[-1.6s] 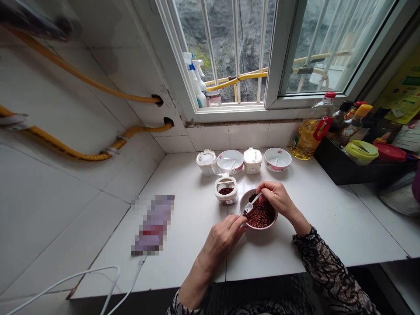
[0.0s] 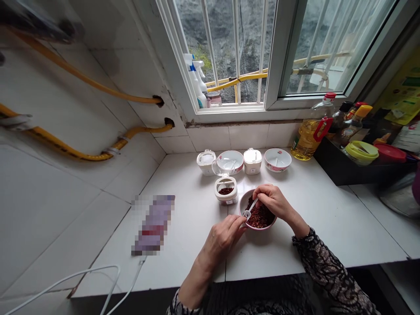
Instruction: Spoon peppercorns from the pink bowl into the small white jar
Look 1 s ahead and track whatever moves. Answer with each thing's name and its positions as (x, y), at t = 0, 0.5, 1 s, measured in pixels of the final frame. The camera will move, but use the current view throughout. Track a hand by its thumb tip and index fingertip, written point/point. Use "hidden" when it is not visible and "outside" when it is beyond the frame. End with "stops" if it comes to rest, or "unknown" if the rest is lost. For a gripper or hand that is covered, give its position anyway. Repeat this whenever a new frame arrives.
small white plastic spoon: (251, 207) (251, 198) (235, 187)
right hand: (259, 196)/(254, 202) (262, 187)/(258, 189) (251, 186)/(243, 188)

